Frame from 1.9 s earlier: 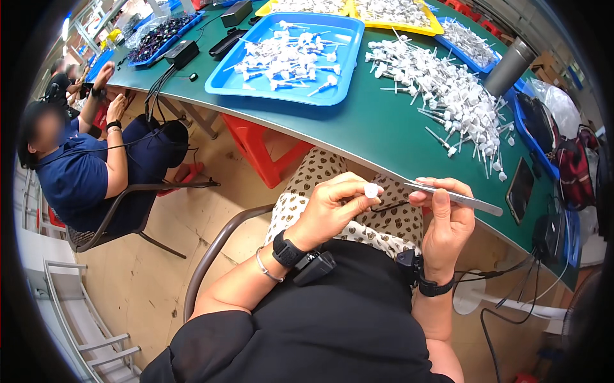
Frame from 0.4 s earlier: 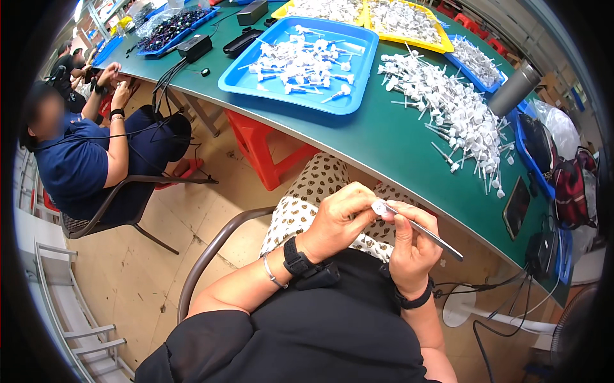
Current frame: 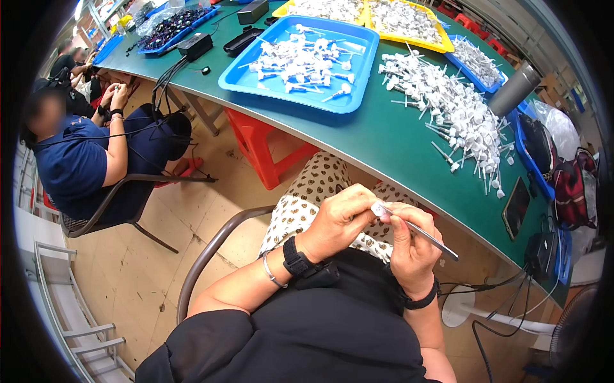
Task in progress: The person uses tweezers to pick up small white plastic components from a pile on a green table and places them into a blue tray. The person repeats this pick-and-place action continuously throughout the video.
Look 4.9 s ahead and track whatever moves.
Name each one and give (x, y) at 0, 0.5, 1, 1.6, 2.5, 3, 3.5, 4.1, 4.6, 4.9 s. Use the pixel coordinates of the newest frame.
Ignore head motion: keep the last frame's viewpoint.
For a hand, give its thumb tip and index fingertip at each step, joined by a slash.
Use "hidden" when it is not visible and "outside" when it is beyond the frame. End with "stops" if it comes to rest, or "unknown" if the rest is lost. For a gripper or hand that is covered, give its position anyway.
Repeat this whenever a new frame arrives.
metal tweezers: (422, 234) (425, 231) (428, 223) (429, 218) (426, 220) (425, 225) (427, 225) (427, 217) (424, 225) (422, 226)
right hand: (389, 215)/(397, 210) (393, 216)/(399, 207) (400, 213)/(399, 207) (406, 212)/(403, 204) (401, 210)/(398, 203) (399, 211)/(397, 207) (401, 212)/(398, 206) (399, 212)/(395, 211) (394, 214)/(396, 205) (393, 214)/(394, 205)

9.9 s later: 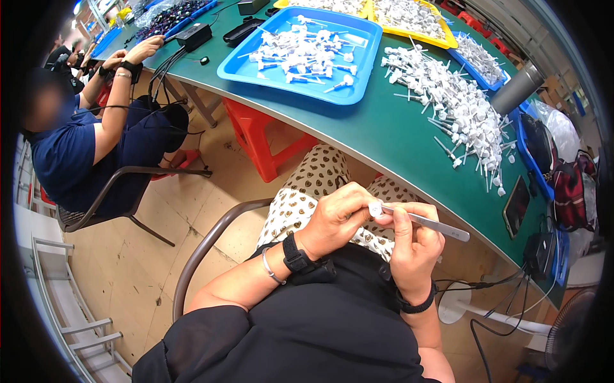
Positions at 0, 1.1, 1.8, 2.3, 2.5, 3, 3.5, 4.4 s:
metal tweezers: (426, 223) (430, 220) (459, 217) (506, 222) (507, 222) (455, 213) (431, 220) (427, 219)
white plastic component with stem: (375, 208) (368, 192) (331, 66) hidden hidden hidden hidden hidden
white plastic component with stem: (457, 162) (457, 162) (457, 162) (457, 162) (438, 171) (388, 193) (376, 199) (377, 203)
left hand: (372, 211)/(379, 203) (371, 203)/(378, 197) (331, 79)/(334, 69) (436, 155)/(439, 149) (445, 155)/(445, 151) (386, 198)/(390, 192) (377, 202)/(377, 200) (373, 206)/(378, 198)
right hand: (395, 212)/(395, 208) (407, 210)/(408, 199) (440, 207)/(441, 196) (499, 208)/(495, 197) (503, 209)/(497, 197) (441, 206)/(443, 194) (408, 210)/(406, 201) (401, 208)/(401, 200)

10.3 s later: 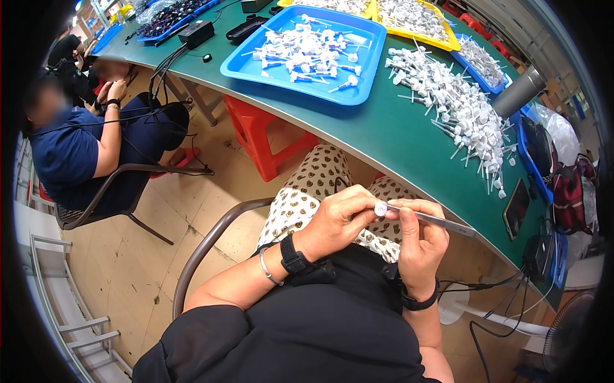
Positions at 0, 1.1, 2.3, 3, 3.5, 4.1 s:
metal tweezers: (431, 219) (431, 221) (429, 215) (427, 202) (495, 209) (508, 216)
left hand: (374, 212)/(382, 206) (374, 211)/(381, 205) (373, 207)/(382, 201) (374, 211)/(381, 206) (305, 48)/(308, 25) (443, 138)/(440, 137)
right hand: (403, 209)/(402, 205) (399, 212)/(399, 204) (402, 210)/(401, 200) (413, 198)/(406, 195) (491, 202)/(485, 193) (505, 204)/(498, 194)

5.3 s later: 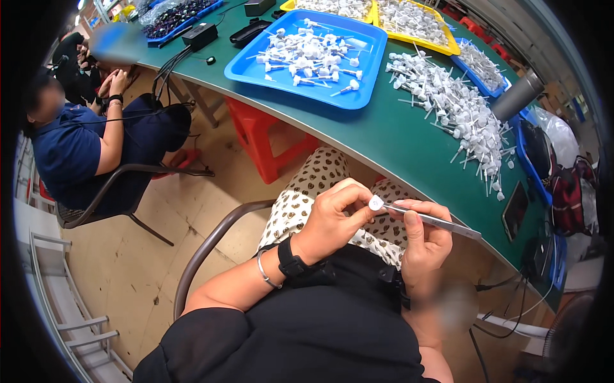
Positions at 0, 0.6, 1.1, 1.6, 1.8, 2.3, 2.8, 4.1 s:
metal tweezers: (432, 220) (430, 223) (430, 222) (429, 221) (430, 220) (429, 224) (422, 229) (427, 220)
right hand: (406, 214)/(412, 204) (402, 213)/(407, 205) (401, 212)/(404, 205) (401, 211)/(403, 205) (403, 210)/(405, 205) (396, 213)/(398, 211) (389, 216)/(394, 212) (396, 211)/(398, 206)

